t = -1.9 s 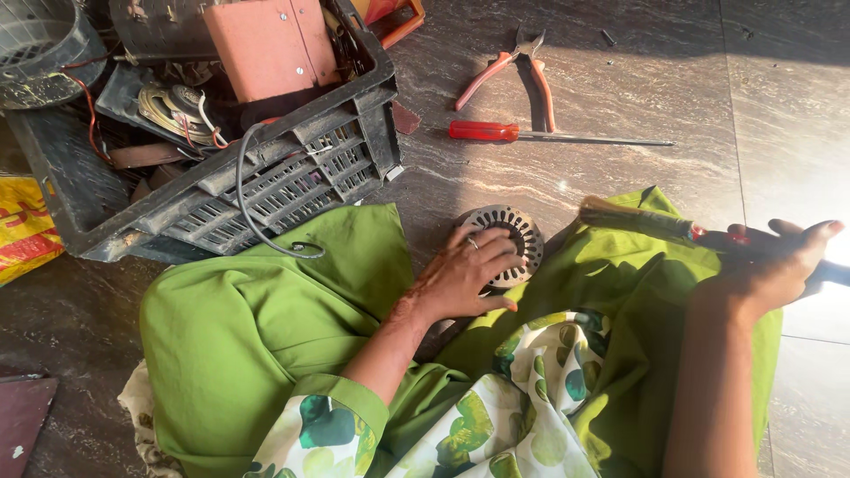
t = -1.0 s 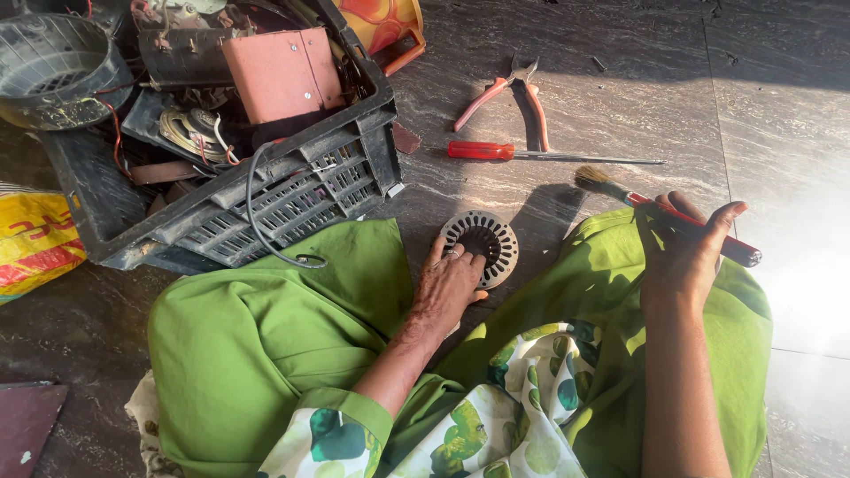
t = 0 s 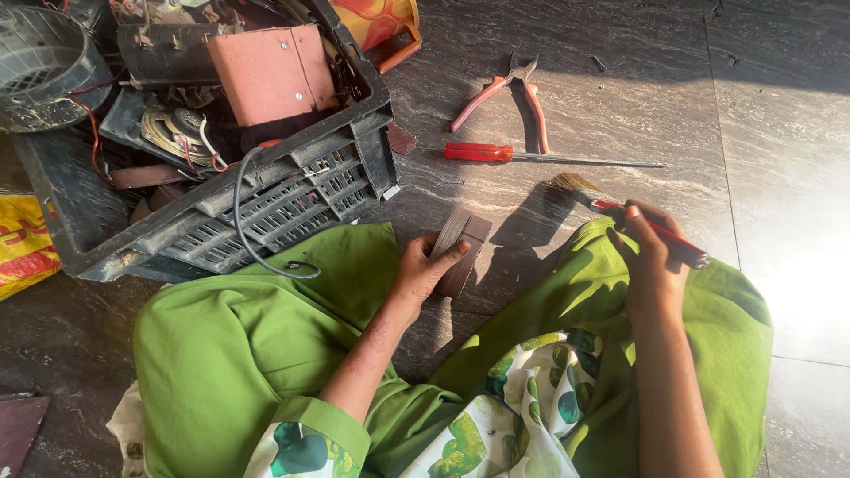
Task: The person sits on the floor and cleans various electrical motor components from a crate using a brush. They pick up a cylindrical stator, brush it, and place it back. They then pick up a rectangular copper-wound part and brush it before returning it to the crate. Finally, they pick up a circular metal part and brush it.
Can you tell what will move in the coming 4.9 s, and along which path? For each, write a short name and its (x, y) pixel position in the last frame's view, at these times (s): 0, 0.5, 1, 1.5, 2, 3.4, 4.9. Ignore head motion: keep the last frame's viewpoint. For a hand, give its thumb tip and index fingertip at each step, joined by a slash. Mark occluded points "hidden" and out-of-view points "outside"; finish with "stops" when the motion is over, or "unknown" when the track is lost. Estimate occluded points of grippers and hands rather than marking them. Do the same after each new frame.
red-handled paintbrush: (622, 215) (600, 232) (611, 258) (584, 271) (533, 254) (604, 269) (542, 258)
thin grey-brown slotted stator ring: (449, 242) (428, 237) (433, 241) (423, 234) (424, 236) (443, 243) (436, 237)
thick rusty slotted stator ring: (465, 258) (451, 241) (454, 248) (445, 241) (446, 244) (461, 257) (456, 252)
left hand: (468, 247)/(468, 247) (422, 211)/(432, 215) (438, 217)/(444, 225) (419, 205)/(431, 210) (425, 208)/(431, 207) (460, 228)/(456, 238) (460, 226)/(449, 235)
right hand: (639, 210)/(631, 207) (626, 223)/(613, 235) (612, 238)/(604, 245) (595, 237)/(587, 251) (545, 241)/(548, 254) (633, 251)/(621, 262) (506, 257)/(502, 263)

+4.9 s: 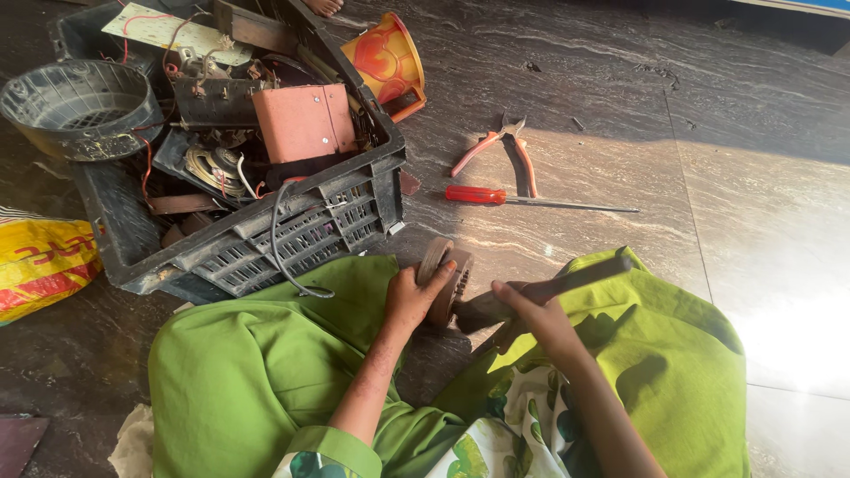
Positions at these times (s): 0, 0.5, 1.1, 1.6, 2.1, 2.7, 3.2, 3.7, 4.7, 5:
red-handled paintbrush: (534, 293) (580, 286) (550, 295) (546, 297) (553, 287) (566, 280) (585, 292) (579, 262) (580, 267) (572, 284)
thin grey-brown slotted stator ring: (434, 272) (441, 280) (446, 270) (443, 261) (454, 259) (468, 262) (477, 289) (476, 260) (452, 258) (451, 275)
thick rusty slotted stator ring: (453, 287) (457, 292) (462, 279) (462, 270) (474, 268) (491, 262) (497, 292) (502, 259) (512, 289) (512, 289)
left hand: (457, 262)/(446, 271) (466, 268)/(442, 265) (475, 267)/(446, 245) (457, 256)/(437, 227) (471, 272)/(454, 230) (479, 272)/(459, 232) (481, 320)/(473, 279) (489, 294)/(471, 255) (460, 287)/(439, 246) (443, 281)/(431, 258)
right hand: (500, 291)/(496, 299) (556, 266)/(551, 277) (538, 273)/(513, 289) (536, 274)/(506, 277) (525, 280)/(517, 287) (530, 268)/(536, 279) (554, 279)/(544, 288) (540, 264)/(543, 266) (557, 273)/(562, 284) (538, 280)/(543, 272)

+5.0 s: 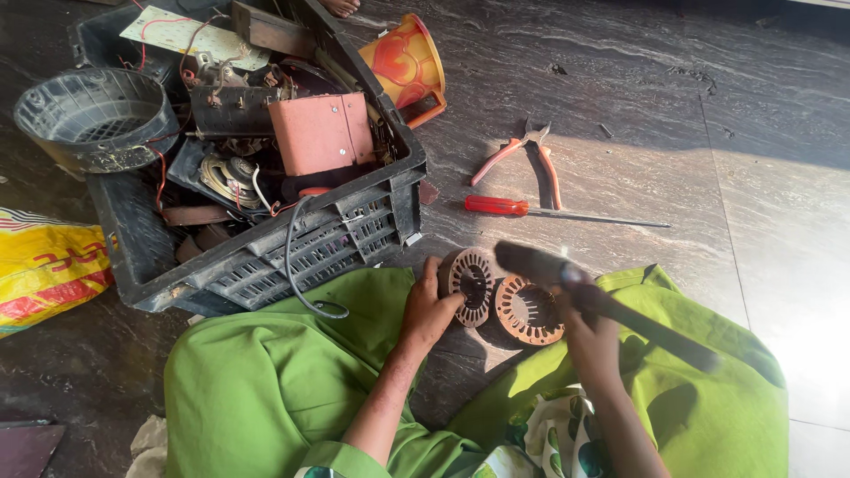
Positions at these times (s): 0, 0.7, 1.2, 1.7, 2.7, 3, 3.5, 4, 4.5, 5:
red-handled paintbrush: (595, 300) (555, 295) (552, 295) (542, 297) (544, 299) (580, 309) (529, 306) (518, 319) (558, 297) (572, 288)
left hand: (460, 291)/(448, 267) (461, 296)/(452, 259) (465, 302)/(455, 259) (462, 300)/(456, 257) (472, 289)/(461, 255) (476, 287)/(465, 256) (471, 280)/(461, 255) stops
right hand: (559, 295)/(565, 285) (530, 312)/(537, 294) (530, 308)/(537, 302) (519, 309)/(526, 293) (520, 312)/(526, 298) (539, 304)/(542, 281) (511, 315)/(515, 299) (500, 341)/(501, 328) (538, 306)/(541, 287) (544, 296)/(550, 281)

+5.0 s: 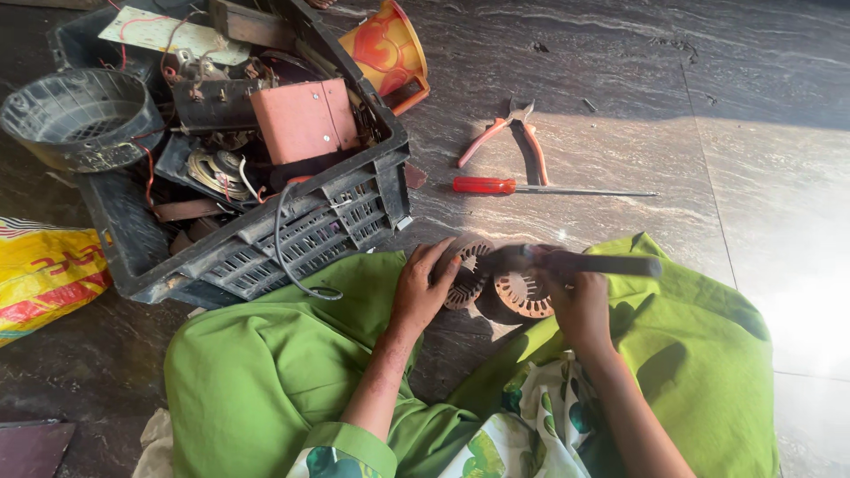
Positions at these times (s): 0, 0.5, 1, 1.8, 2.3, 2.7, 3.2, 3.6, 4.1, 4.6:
red-handled paintbrush: (564, 263) (527, 280) (485, 310) (641, 249) (489, 266) (690, 267) (595, 254) (649, 224) (661, 215) (661, 215)
thin grey-brown slotted stator ring: (464, 272) (468, 273) (466, 273) (451, 309) (449, 303) (454, 287) (442, 264) (444, 261) (448, 260) (484, 294)
thick rusty slotted stator ring: (526, 284) (526, 284) (526, 284) (526, 284) (526, 284) (526, 284) (526, 284) (526, 284) (528, 278) (581, 250)
left hand: (460, 258)/(453, 236) (461, 257)/(454, 236) (456, 255)/(451, 236) (456, 266)/(449, 264) (441, 254)/(441, 259) (449, 252)/(431, 229) (453, 253)/(427, 231) (456, 253)/(433, 233) (474, 260)/(436, 226) (507, 326)/(479, 241)
right hand: (538, 272)/(543, 258) (516, 302)/(506, 284) (475, 341)/(471, 326) (608, 250)/(612, 254) (483, 287)/(484, 271) (655, 234)/(666, 226) (542, 286)/(555, 253) (593, 272)/(591, 246) (503, 311)/(526, 240) (550, 269)/(605, 227)

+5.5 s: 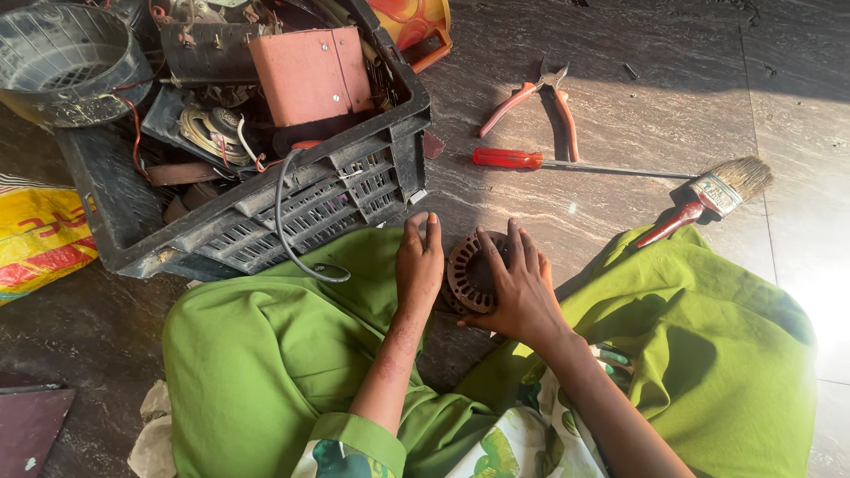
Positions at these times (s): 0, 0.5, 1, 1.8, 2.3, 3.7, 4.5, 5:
thin grey-brown slotted stator ring: (469, 283) (461, 283) (472, 288) (483, 286) (491, 291) (479, 155) stops
thick rusty slotted stator ring: (483, 272) (480, 274) (490, 281) (498, 278) (502, 284) (479, 135) stops
black plastic crate of parts: (242, 125) (242, 125) (242, 125) (242, 125) (242, 125) (252, 112) (248, 116) (265, 120)
left hand: (435, 216)/(430, 217) (456, 226)/(439, 225) (482, 235)/(470, 230) (491, 237)/(478, 230) (496, 240)/(481, 235) (329, 185)/(269, 151) (174, 192)/(137, 173) (150, 143)/(109, 132)
right hand: (462, 326)/(480, 229) (465, 321)/(478, 230) (469, 325)/(490, 239) (478, 324)/(508, 234) (480, 337)/(500, 242) (381, 156)/(404, 108) (415, 243)/(435, 187) (446, 206)/(438, 111)

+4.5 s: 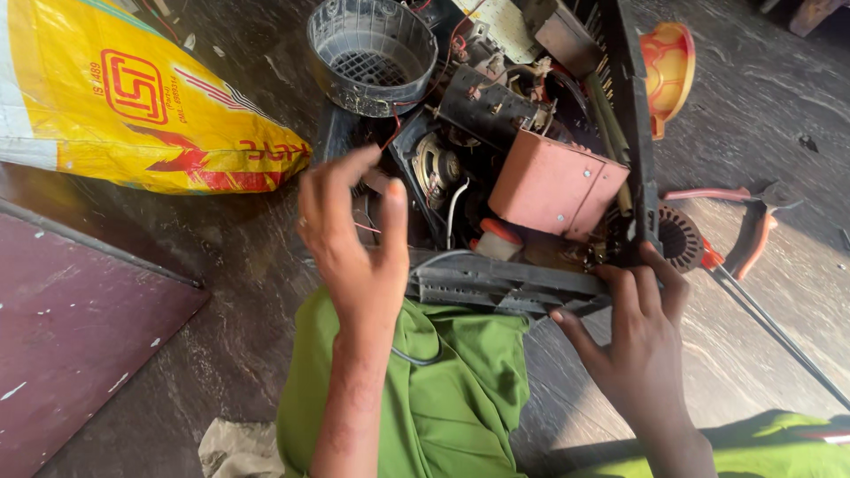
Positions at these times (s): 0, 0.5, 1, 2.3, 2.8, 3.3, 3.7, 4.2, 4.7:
red-handled paintbrush: (826, 436) hidden hidden outside outside outside (692, 367) (712, 388) (729, 404)
pink rectangular metal box: (558, 186) (558, 186) (565, 174) (583, 343) (590, 323) (590, 323) (592, 332) (596, 341) (598, 339)
left hand: (400, 183)/(378, 154) (386, 127)/(356, 103) (423, 141)/(386, 107) (573, 363)/(557, 323) (580, 339)/(565, 294) (582, 339)/(568, 293) (582, 349)/(565, 294) (587, 358)/(575, 311) (590, 358)/(573, 308)
right hand: (555, 312)/(602, 271) (603, 292)/(648, 204) (548, 231)/(617, 126) (741, 364)/(831, 369) outside outside (689, 387)/(699, 372) (728, 396)/(725, 386) (697, 390)/(722, 384)

